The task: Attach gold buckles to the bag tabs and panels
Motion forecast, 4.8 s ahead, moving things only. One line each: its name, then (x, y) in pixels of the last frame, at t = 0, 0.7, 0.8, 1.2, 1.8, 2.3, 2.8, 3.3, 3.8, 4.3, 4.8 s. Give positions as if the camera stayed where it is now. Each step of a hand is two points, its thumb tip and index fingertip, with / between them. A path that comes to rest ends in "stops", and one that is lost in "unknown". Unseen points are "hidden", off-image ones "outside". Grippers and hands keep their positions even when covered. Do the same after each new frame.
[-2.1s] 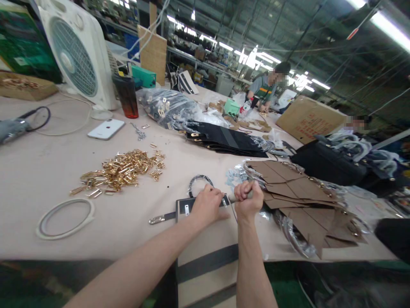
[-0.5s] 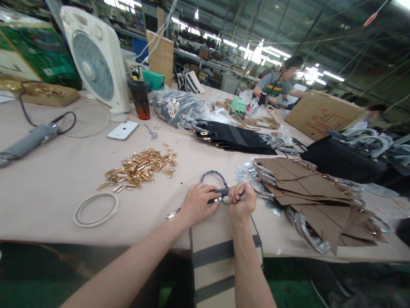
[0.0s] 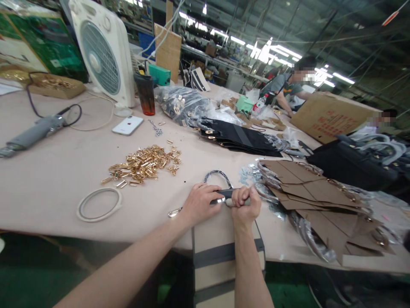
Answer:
pale-handled hand tool: (236, 202) (236, 200) (233, 199) (230, 196) (236, 195) (228, 189) (228, 194) (227, 194) (239, 200) (226, 199) (222, 196)
left hand: (220, 203)/(225, 199) (219, 200)/(223, 196) (219, 200)/(223, 196) (219, 201)/(222, 197) (219, 201)/(224, 191) (220, 201)/(224, 191) (219, 202)/(223, 191) (219, 203)/(223, 192) (218, 199)/(224, 190) (218, 199)/(224, 192) (220, 206)/(221, 196)
right hand: (252, 188)/(245, 200) (251, 187)/(243, 198) (250, 188)/(243, 198) (242, 181)/(235, 192) (247, 177)/(240, 189) (230, 169)/(227, 182) (238, 176)/(233, 189) (235, 176)/(231, 189) (252, 185)/(245, 198) (235, 187)/(229, 200) (229, 179)/(225, 192)

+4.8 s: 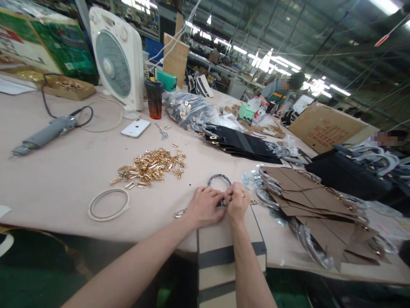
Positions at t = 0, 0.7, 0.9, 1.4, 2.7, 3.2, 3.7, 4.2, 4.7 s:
pale-handled hand tool: (229, 200) (227, 197) (226, 196) (229, 199) (238, 218) (212, 212) (213, 205) (206, 197) (208, 204)
left hand: (226, 210)/(226, 200) (227, 213)/(223, 202) (227, 215)/(223, 203) (228, 217)/(225, 201) (206, 206)/(213, 199) (206, 206)/(213, 198) (206, 216)/(211, 205) stops
right hand: (236, 184)/(232, 197) (228, 177)/(225, 191) (224, 179)/(223, 193) (236, 185)/(232, 199) (260, 205)/(248, 217) (224, 199)/(216, 212) (225, 187)/(217, 199) (208, 174)/(205, 188) (219, 185)/(213, 200)

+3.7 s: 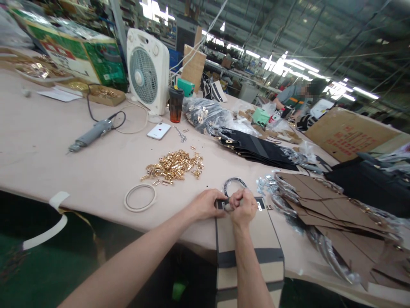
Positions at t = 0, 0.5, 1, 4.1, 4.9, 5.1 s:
beige and black striped bag panel with handle: (250, 254) (249, 255) (250, 255) (244, 240) (258, 286) (258, 286)
pale-handled hand tool: (233, 204) (227, 197) (229, 204) hidden (311, 253) (311, 253)
strip of white tape: (59, 224) (59, 224) (59, 224) (68, 233) (202, 242) (204, 243)
left hand: (226, 215)/(230, 205) (226, 216)/(226, 205) (227, 217)/(229, 206) (91, 209)/(95, 220) (250, 255)/(252, 257) (246, 251)/(245, 259)
right hand: (246, 188)/(238, 199) (229, 175)/(226, 188) (241, 186)/(235, 200) (206, 245)/(209, 236) (252, 258)/(248, 252) (257, 260)/(256, 244)

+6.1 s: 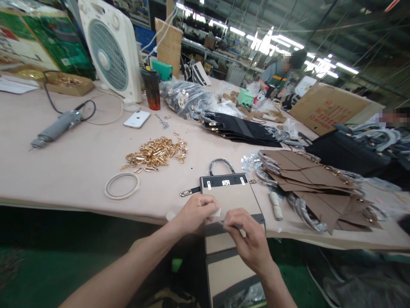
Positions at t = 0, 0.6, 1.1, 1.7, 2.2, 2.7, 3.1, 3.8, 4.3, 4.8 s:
beige and black striped bag panel with handle: (231, 240) (231, 240) (231, 240) (232, 218) (236, 227) (232, 228) stops
left hand: (219, 207)/(216, 216) (218, 205)/(215, 214) (217, 204)/(215, 213) (219, 205)/(220, 213) (211, 212)/(217, 188) (214, 215)/(222, 194) (217, 211)/(216, 219) stops
right hand: (229, 226)/(228, 230) (248, 177)/(246, 180) (243, 177)/(242, 180) (239, 177)/(238, 174) (245, 180)/(244, 176) (218, 211)/(214, 211) (221, 211)/(220, 215) (241, 181)/(239, 182) (227, 180)/(226, 182) (226, 181)/(224, 176)

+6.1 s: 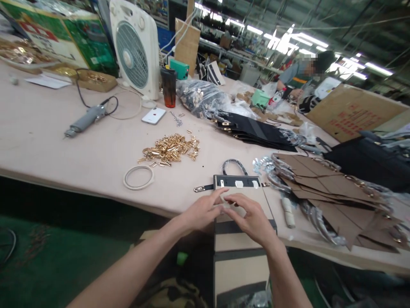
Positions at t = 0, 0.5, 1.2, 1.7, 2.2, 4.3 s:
beige and black striped bag panel with handle: (242, 235) (242, 235) (242, 235) (242, 235) (242, 235) outside
strip of white tape: (215, 210) (212, 208) (207, 205) (209, 216) (209, 217) hidden
left hand: (223, 208)/(229, 190) (225, 206)/(226, 211) (221, 198)/(220, 202) (225, 217)/(226, 219) (225, 217)/(225, 219) unknown
right hand: (227, 210)/(223, 201) (228, 205)/(227, 209) (240, 187)/(239, 187) (224, 179)/(223, 184) (220, 182)/(220, 172) unknown

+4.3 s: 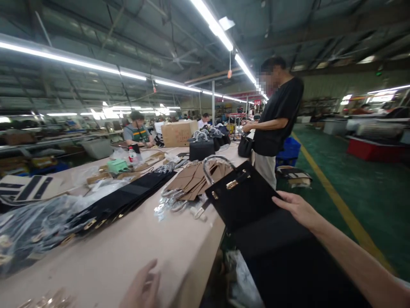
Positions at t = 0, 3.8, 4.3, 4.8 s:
plain black bag panel with handle: hidden (165, 283) (162, 291) (154, 295)

